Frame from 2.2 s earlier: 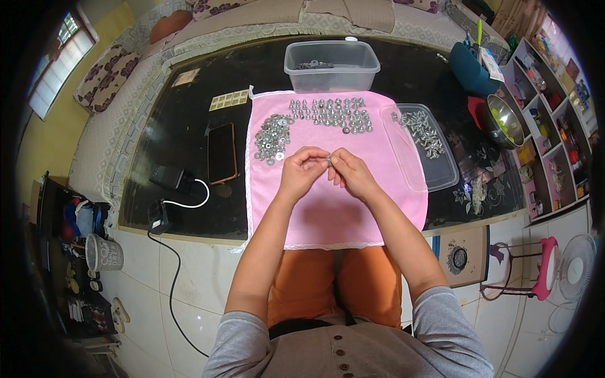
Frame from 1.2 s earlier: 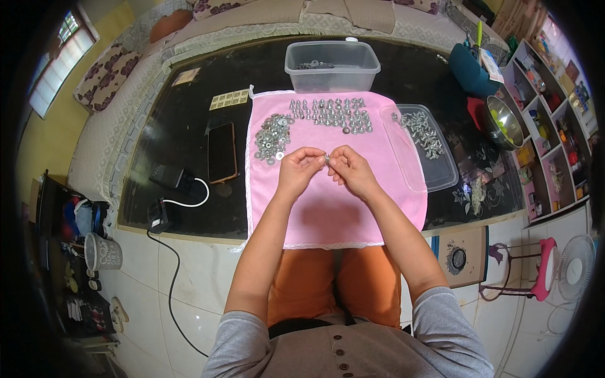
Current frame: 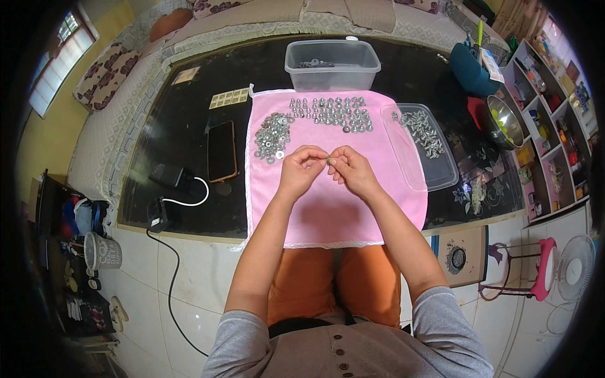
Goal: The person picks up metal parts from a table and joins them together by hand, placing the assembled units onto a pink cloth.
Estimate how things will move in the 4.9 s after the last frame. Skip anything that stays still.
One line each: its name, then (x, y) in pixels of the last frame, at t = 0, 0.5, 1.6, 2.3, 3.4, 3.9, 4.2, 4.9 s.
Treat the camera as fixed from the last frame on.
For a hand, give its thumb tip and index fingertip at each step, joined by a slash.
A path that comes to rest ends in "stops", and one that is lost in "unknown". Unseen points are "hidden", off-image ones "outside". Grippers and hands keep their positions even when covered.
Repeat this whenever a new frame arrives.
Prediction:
small silver bolt with washer: (328, 160) (328, 158) (327, 157) (323, 155) (338, 127) stops
left hand: (324, 159)/(325, 153) (324, 160)/(323, 152) (324, 160)/(324, 154) (319, 158)/(318, 153) (336, 128)/(333, 126) (311, 163)/(311, 157) stops

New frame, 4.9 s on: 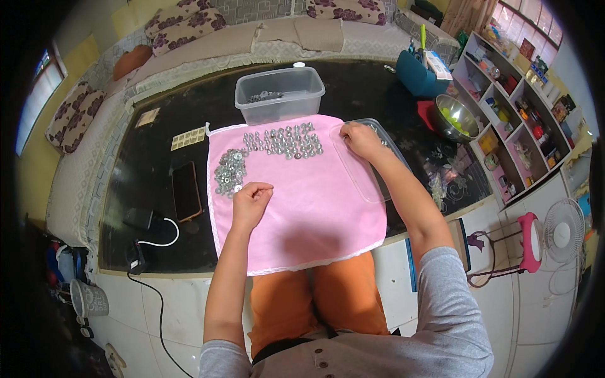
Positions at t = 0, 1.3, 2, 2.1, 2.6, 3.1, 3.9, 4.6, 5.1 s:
small silver bolt: (343, 135) (291, 178) (280, 184) stops
flat silver washer: hidden (232, 193) (277, 184) (279, 183) stops
small silver nut: hidden hidden hidden hidden hidden (229, 192) (279, 184) stops
left hand: (270, 192)/(270, 188) (238, 195)/(234, 184) (274, 185)/(272, 183) (277, 185)/(275, 183) (280, 190)/(280, 183) (229, 195)/(222, 191) (277, 188)/(277, 180) stops
right hand: (349, 138)/(346, 136) (292, 178)/(293, 175) (284, 185)/(284, 184) (284, 183)/(285, 184) (288, 181)/(286, 186) (288, 180)/(287, 189) (287, 182)/(285, 188) stops

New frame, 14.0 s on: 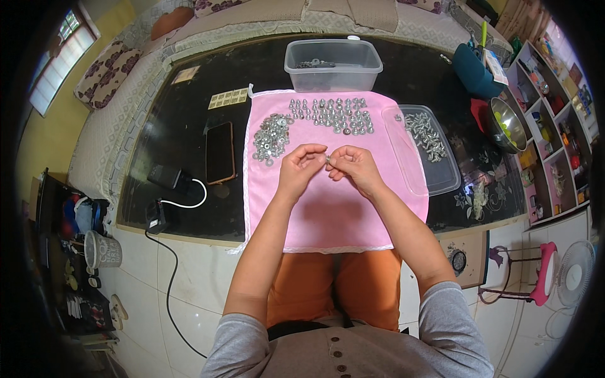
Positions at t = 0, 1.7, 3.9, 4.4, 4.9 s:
small silver bolt: (327, 159) (328, 159) (328, 160) (327, 156) (322, 134)
flat silver washer: (327, 159) (328, 159) (328, 160) (327, 156) (322, 134)
small silver nut: (327, 159) (327, 159) (327, 160) (325, 156) (321, 134)
left hand: (324, 161)/(324, 149) (324, 161)/(324, 150) (325, 162)/(324, 150) (321, 159)/(322, 154) (317, 135)/(316, 132)

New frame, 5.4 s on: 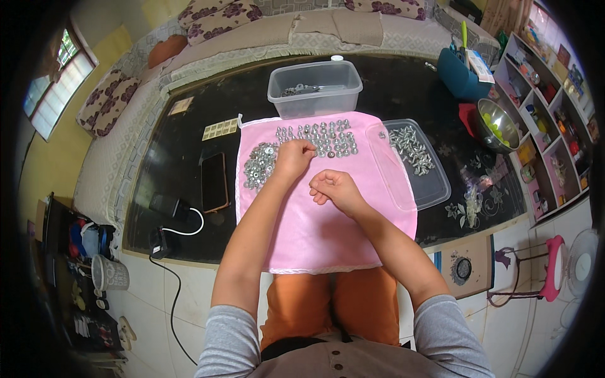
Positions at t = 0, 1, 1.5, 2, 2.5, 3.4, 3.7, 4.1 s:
small silver bolt: hidden hidden hidden (400, 152) (371, 157) (318, 185) stops
flat silver washer: hidden hidden hidden hidden hidden (262, 188) (264, 184) (313, 185)
left hand: (314, 152)/(312, 149) (298, 183)/(297, 176) (293, 186)/(294, 181) (295, 185)/(295, 181) (298, 186)/(299, 181) (263, 192)/(258, 184) (262, 184)/(261, 183) (308, 186)/(310, 185)
right hand: (315, 183)/(313, 186) (314, 183)/(311, 186) (340, 186)/(338, 187) (406, 158)/(405, 151) (371, 162)/(372, 160) (320, 188)/(319, 183) stops

